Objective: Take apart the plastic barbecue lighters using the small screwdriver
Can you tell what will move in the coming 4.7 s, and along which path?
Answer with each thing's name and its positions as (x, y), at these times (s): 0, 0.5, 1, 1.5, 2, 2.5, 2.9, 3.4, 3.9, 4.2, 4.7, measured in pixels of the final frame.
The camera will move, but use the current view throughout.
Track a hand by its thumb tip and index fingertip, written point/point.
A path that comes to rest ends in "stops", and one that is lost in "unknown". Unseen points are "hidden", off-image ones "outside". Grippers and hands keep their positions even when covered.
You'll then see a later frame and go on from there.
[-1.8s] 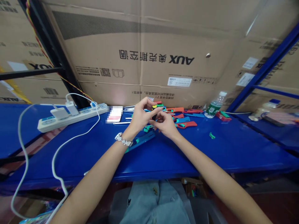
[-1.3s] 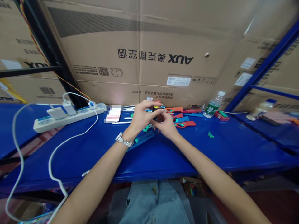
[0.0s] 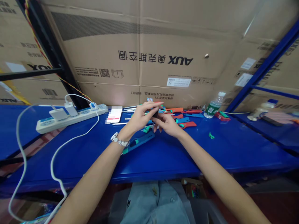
left hand: (160, 109)/(166, 105) (158, 108)/(164, 105) (158, 108)/(161, 107) (159, 110)/(160, 108) (159, 111)/(159, 110) (157, 110)/(157, 109) (158, 110)/(159, 109) (157, 110)/(159, 108) (158, 109)/(159, 109) (159, 109)/(157, 106) (159, 109)/(157, 108)

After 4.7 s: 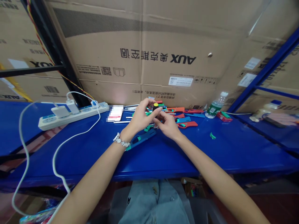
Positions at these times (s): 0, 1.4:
small black and yellow screwdriver: (156, 112) (163, 123)
left hand: (160, 108)/(158, 107) (153, 128)/(154, 131)
right hand: (151, 118)/(155, 121) (162, 127)/(165, 128)

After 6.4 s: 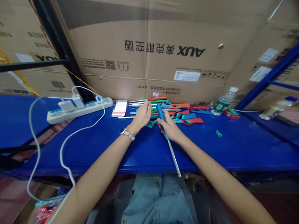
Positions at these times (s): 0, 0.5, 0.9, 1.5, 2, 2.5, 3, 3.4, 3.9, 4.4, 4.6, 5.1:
blue barbecue lighter: hidden (162, 123) (160, 121) (162, 121) (161, 122) (162, 121) (165, 120) (163, 120) (166, 118) (162, 122) (160, 130) (162, 134)
left hand: (151, 105)/(151, 110) (154, 106)/(155, 110) (153, 107)/(152, 111) (154, 104)/(154, 108) (152, 106)/(151, 112) (154, 106)/(153, 109) (150, 111)/(146, 118) (149, 120)/(144, 126) (159, 125)/(164, 115) (153, 105)/(152, 110) (159, 109)/(157, 114) (155, 106)/(156, 112)

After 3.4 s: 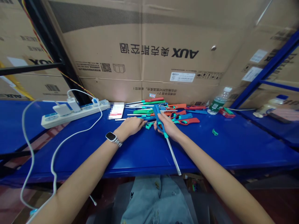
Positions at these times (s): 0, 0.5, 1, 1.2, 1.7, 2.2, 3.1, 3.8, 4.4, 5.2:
blue barbecue lighter: (160, 121) (162, 120) (158, 123) (157, 131) (159, 135) (162, 135) (163, 138) (165, 140) (168, 134) (163, 125)
left hand: (147, 121)/(141, 127) (156, 126)/(160, 116) (149, 107)/(149, 112) (155, 110)/(153, 115) (151, 108)/(153, 113) (155, 111)/(156, 117) (137, 88)/(140, 99) (132, 87)/(137, 96) (144, 108)/(143, 112) (157, 116)/(163, 111)
right hand: (155, 113)/(155, 117) (162, 112)/(163, 113) (160, 110)/(161, 114) (149, 119)/(149, 122) (149, 118)/(149, 123) (150, 115)/(151, 122) (148, 117)/(151, 126) (150, 117)/(154, 125) (155, 115)/(157, 123) (155, 116)/(157, 118)

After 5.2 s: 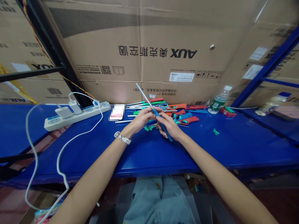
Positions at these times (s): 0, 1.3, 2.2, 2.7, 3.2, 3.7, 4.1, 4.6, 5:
blue barbecue lighter: (163, 126) (153, 117) (149, 125) (152, 126) (152, 127) (153, 128) (151, 126) stops
left hand: (157, 116)/(162, 112) (153, 111)/(152, 112) (144, 108)/(147, 104) (145, 106)/(146, 106) (146, 105)/(147, 109) (145, 106)/(147, 109) (140, 107)/(142, 108) stops
right hand: (155, 117)/(156, 119) (151, 116)/(147, 111) (153, 110)/(150, 111) (148, 115)/(150, 114) (147, 119)/(149, 118) (148, 121)/(150, 118) (149, 117)/(152, 116) (147, 120)/(150, 119) (143, 123)/(147, 123)

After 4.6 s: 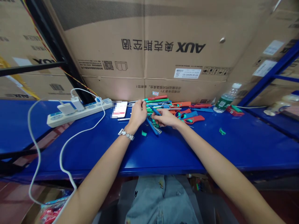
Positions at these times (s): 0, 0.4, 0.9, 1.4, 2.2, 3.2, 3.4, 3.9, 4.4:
blue lighter casing half: (156, 111) (154, 111) (157, 111) (157, 113) (171, 106) hidden hidden hidden hidden
green plastic trigger piece: (222, 131) (222, 131) (222, 131) (222, 131) (222, 131) (222, 131) (214, 130) (192, 125) (153, 135)
left hand: (144, 102)/(147, 105) (143, 103)/(147, 106) (142, 102)/(145, 105) (137, 97)/(143, 100) (170, 100)/(169, 104) (188, 100)/(188, 100) (204, 112)/(201, 114) (189, 127)/(194, 123) (132, 121)/(139, 121)
right hand: (150, 118)/(153, 117) (146, 121)/(150, 121) (150, 119)/(153, 120) (148, 115)/(150, 116) (170, 111)/(168, 107) (209, 106)/(205, 103) (216, 123)/(220, 124) (192, 126)/(193, 126) (155, 135)/(154, 132)

